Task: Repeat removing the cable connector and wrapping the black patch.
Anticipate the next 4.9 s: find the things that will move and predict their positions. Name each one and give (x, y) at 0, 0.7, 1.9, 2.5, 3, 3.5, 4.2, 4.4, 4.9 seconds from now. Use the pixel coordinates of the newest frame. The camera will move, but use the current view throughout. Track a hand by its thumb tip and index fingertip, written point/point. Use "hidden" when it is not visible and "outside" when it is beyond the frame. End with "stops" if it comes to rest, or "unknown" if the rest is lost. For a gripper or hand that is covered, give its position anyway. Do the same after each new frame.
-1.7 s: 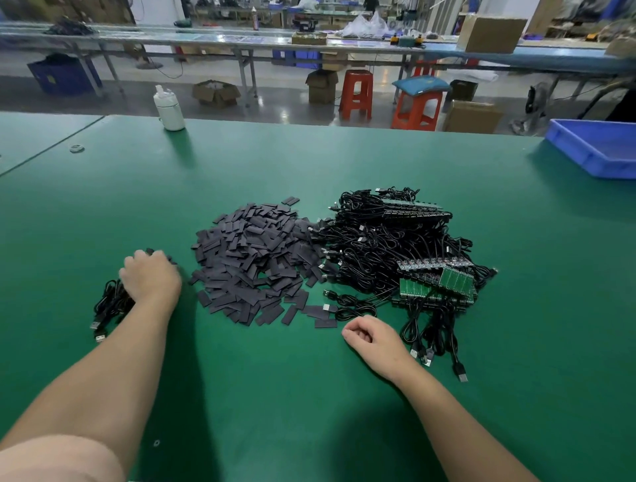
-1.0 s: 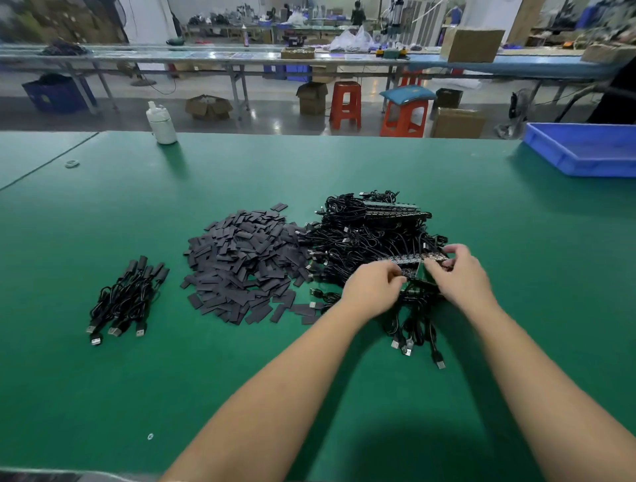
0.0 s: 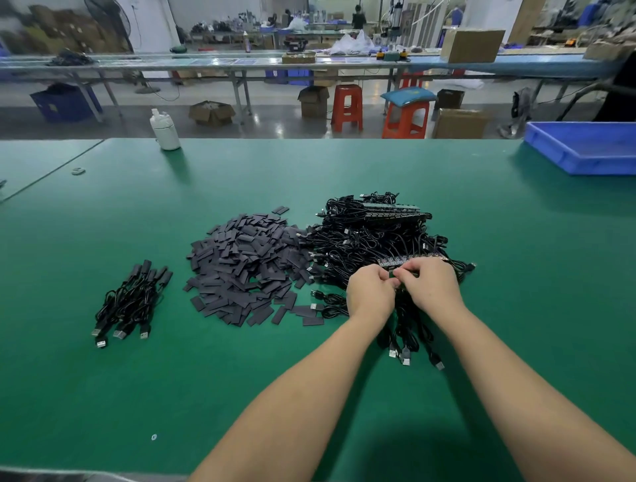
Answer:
green circuit board strip with cables: (396, 275) hidden (429, 272) stops
coiled black USB cable with circuit board: (387, 331) (356, 315) (352, 357) stops
flat black sleeve patch: (304, 311) hidden (305, 316) (299, 324) stops
left hand: (395, 277)/(390, 285) (371, 282)/(357, 284) (304, 312)/(303, 305) (301, 325)/(306, 317) (299, 323)/(304, 321) (297, 325)/(301, 321) (296, 331)/(301, 324) stops
right hand: (397, 268)/(397, 273) (384, 244)/(378, 252) (319, 325)/(311, 334) (315, 328)/(306, 334) (316, 328)/(308, 340) (316, 329)/(308, 341) (319, 325)/(312, 341) stops

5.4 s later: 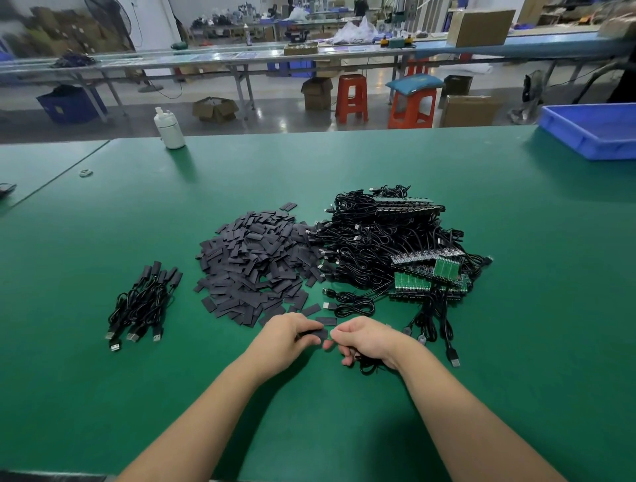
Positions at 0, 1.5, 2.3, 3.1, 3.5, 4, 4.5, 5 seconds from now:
flat black sleeve patch: (319, 335) (324, 330) (327, 325) (332, 327) (333, 325) (332, 324) (332, 322) (326, 332)
left hand: (320, 335)/(324, 322) (322, 326)/(318, 346) (327, 326)/(332, 320) (332, 328)/(326, 321) (333, 325)/(328, 320) (336, 324)/(327, 320) (328, 323)/(336, 312) (325, 338)/(328, 338)
right hand: (330, 333)/(325, 349) (330, 326)/(328, 340) (335, 321)/(331, 334) (339, 323)/(338, 341) (341, 321)/(340, 340) (338, 320)/(339, 338) (339, 320)/(338, 328) (326, 327)/(328, 338)

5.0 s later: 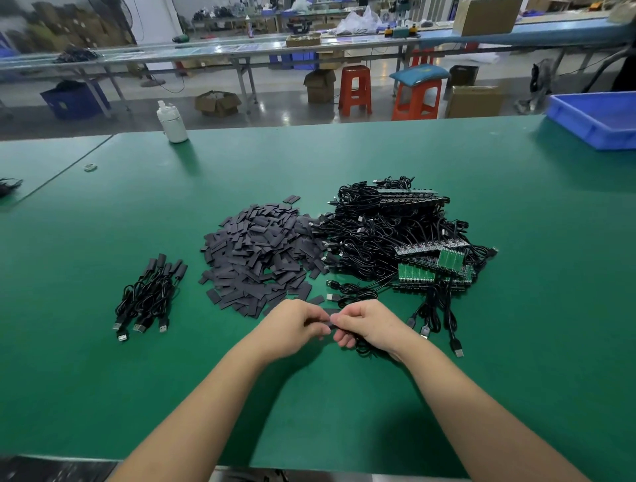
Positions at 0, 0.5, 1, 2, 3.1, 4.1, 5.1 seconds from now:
green circuit board strip with cables: (450, 259) (450, 259) (450, 259) (450, 259) (450, 259) (435, 264) (452, 268)
coiled black USB cable with circuit board: (366, 347) (329, 341) (227, 339) (172, 280) (152, 299) stops
coiled black USB cable with circuit board: hidden hidden hidden hidden (422, 308) (406, 316) (358, 295)
flat black sleeve patch: (330, 322) (301, 299) (223, 285) (187, 269) (179, 270) stops
left hand: (329, 328)/(332, 329) (302, 302)/(310, 304) (225, 292)/(226, 300) (194, 295)/(176, 277) (254, 287)/(259, 275) (429, 269)/(423, 269) (373, 258)/(365, 252)
right hand: (329, 318)/(331, 328) (311, 322)/(310, 322) (339, 311)/(336, 313) (336, 319)/(337, 317) (342, 318)/(339, 322) (432, 265)/(430, 266) (449, 256)/(449, 259)

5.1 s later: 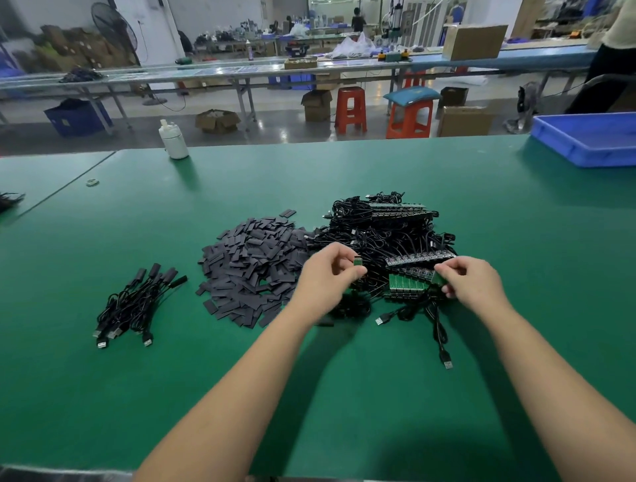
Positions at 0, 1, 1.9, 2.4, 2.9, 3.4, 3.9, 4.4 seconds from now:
coiled black USB cable with circuit board: (350, 304) (364, 338) (371, 341) (383, 351) stops
left hand: (363, 268)/(356, 263) (324, 328)/(323, 318) (339, 336)/(339, 325) (326, 326)/(329, 318) (330, 327)/(332, 318) stops
right hand: (436, 266)/(437, 269) (345, 320)/(345, 338) (341, 329)/(342, 334) (358, 329)/(351, 330) (355, 330)/(347, 330) (354, 331)/(347, 333) stops

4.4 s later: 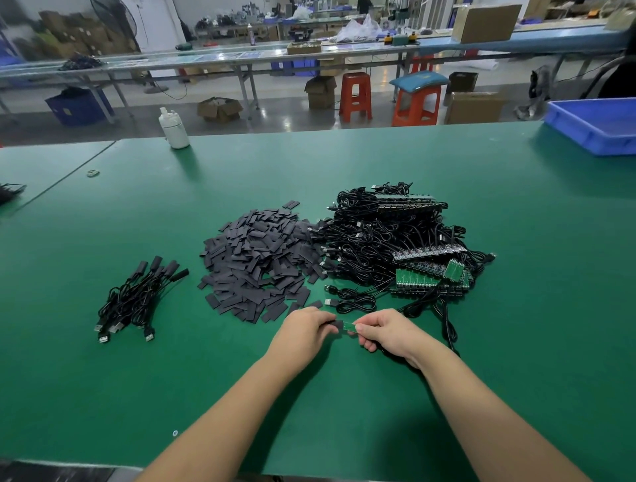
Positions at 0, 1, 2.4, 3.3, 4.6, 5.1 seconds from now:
coiled black USB cable with circuit board: (388, 351) (388, 349) (378, 349) (378, 351) (375, 353) (375, 355)
left hand: (336, 322)/(335, 315) (346, 325)/(350, 320) (347, 335)/(350, 324) (349, 333)/(350, 330) (339, 336)/(341, 323) (341, 334)/(343, 327)
right hand: (358, 328)/(351, 332) (354, 327)/(353, 335) (350, 326)/(352, 344) (349, 328)/(350, 344) stops

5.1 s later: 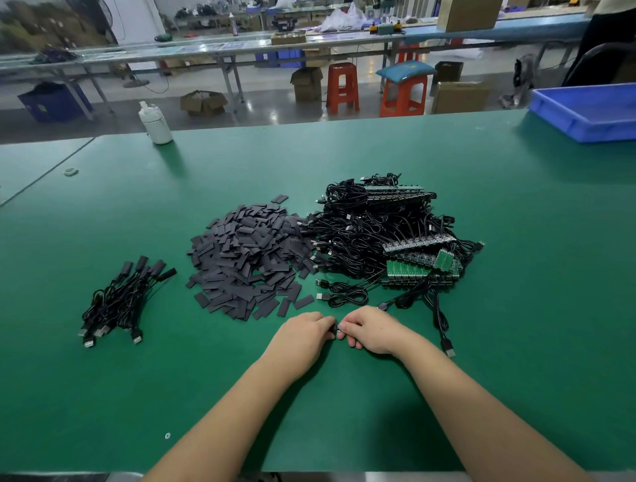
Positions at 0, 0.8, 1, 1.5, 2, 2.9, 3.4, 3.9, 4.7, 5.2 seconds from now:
coiled black USB cable with circuit board: (368, 347) (368, 347) (368, 348) (367, 349) (375, 346) (370, 346) (369, 343) (316, 357) (150, 294) (151, 303)
flat black sleeve patch: (333, 329) (335, 329) (333, 330) (336, 330) (339, 329) (338, 326) (333, 325) (282, 302) (165, 271) (155, 268)
left hand: (333, 328)/(335, 321) (335, 329)/(335, 325) (333, 329)/(334, 321) (333, 335)/(336, 321) (339, 330)/(338, 321) (332, 330)/(340, 314) (326, 325)/(326, 327) (295, 305)/(307, 314) (160, 284)/(164, 281) (272, 237)/(277, 236)
right hand: (339, 324)/(341, 340) (342, 326)/(341, 341) (341, 327)/(341, 341) (340, 325)/(342, 343) (347, 328)/(344, 334) (344, 327)/(343, 336) (342, 323)/(340, 331) (298, 316)/(308, 328) (345, 318)/(348, 311) (347, 320)/(349, 321)

